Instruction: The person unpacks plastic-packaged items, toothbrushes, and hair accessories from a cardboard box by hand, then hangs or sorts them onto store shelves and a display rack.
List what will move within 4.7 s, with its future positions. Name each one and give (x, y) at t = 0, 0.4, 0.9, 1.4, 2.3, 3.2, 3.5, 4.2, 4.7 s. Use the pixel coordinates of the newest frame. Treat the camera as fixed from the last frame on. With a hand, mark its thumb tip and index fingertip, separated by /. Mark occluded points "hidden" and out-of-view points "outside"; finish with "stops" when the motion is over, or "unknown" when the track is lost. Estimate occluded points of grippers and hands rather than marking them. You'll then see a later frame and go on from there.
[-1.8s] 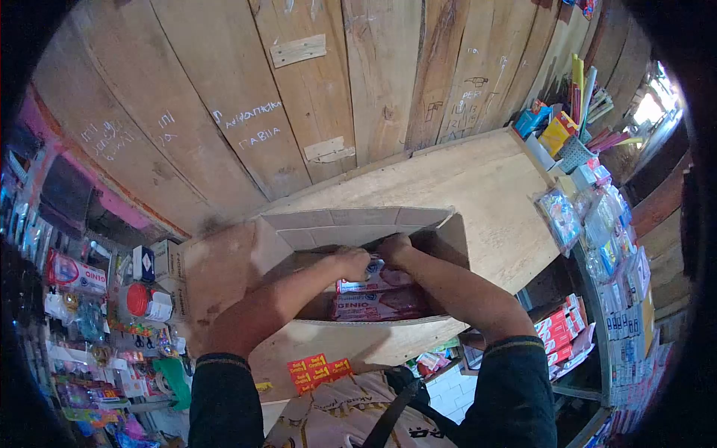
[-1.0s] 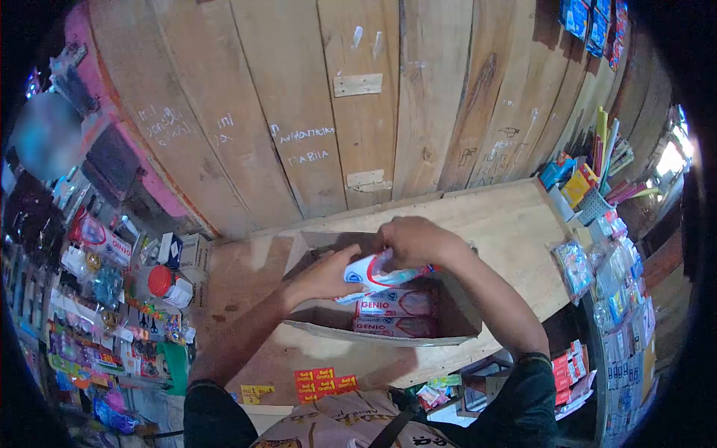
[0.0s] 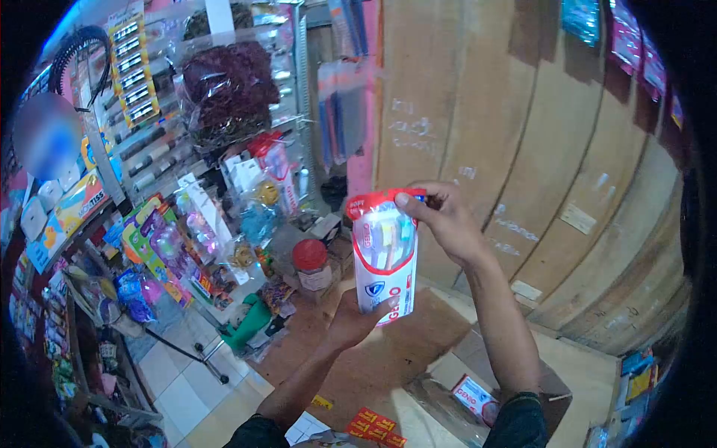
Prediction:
red and white Genio toothbrush pack: (385, 255) (321, 214) (303, 196) (300, 193) (280, 189) (275, 172) stops
open cardboard box: (484, 392) (484, 392) (484, 392) (484, 392) (484, 392) (484, 392) (484, 392) (468, 408) (448, 419)
left hand: (395, 297)/(393, 288) (335, 248)/(334, 243) (317, 221)/(318, 223) (322, 219)/(323, 220) (274, 219)/(291, 222) (312, 249)/(332, 251) (441, 332)/(446, 325) (465, 433)/(469, 417) (440, 430)/(460, 411)
right hand: (398, 200)/(392, 204) (317, 153)/(310, 157) (305, 144)/(305, 150) (304, 148)/(307, 151) (284, 150)/(290, 144) (369, 266)/(369, 244) (498, 368)/(498, 355) (482, 444)/(491, 433) outside/(460, 445)

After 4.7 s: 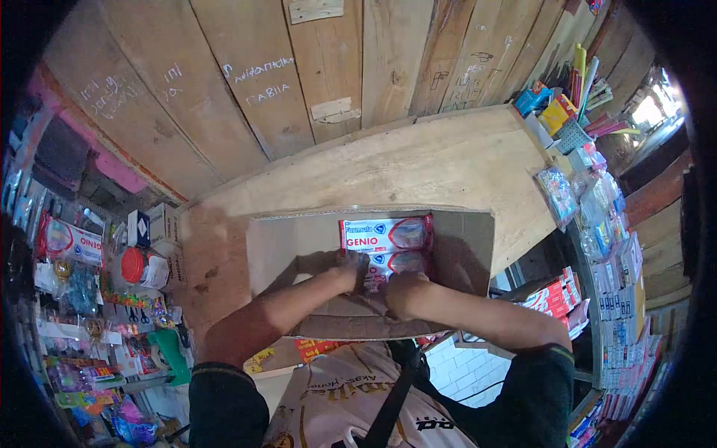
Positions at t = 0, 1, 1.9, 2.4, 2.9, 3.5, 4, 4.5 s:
red and white Genio toothbrush pack: (387, 269) (383, 268) (385, 236) (194, 159) (100, 243) (72, 243) (68, 235) (71, 237)
open cardboard box: (370, 272) (369, 208) stops
left hand: (364, 292)/(367, 259) (349, 267)/(347, 262) (338, 244)/(341, 209) (230, 224)/(236, 213) (142, 265)/(149, 261) (99, 252)/(104, 250) (95, 240)/(99, 238) (97, 241)/(101, 239)
right hand: (394, 316)/(390, 296) (383, 272)/(382, 261) (367, 215)/(352, 211) (214, 136)/(210, 121) (71, 198)/(74, 201) (48, 220)/(52, 219) (50, 217)/(55, 213) (57, 223)/(60, 211)

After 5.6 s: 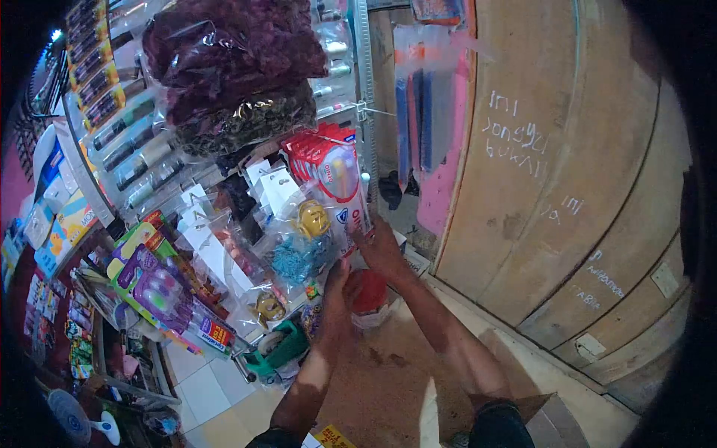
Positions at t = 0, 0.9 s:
red and white Genio toothbrush pack: (343, 190) (413, 273)
left hand: (339, 264)/(348, 258) outside
right hand: (350, 231)/(364, 213) outside

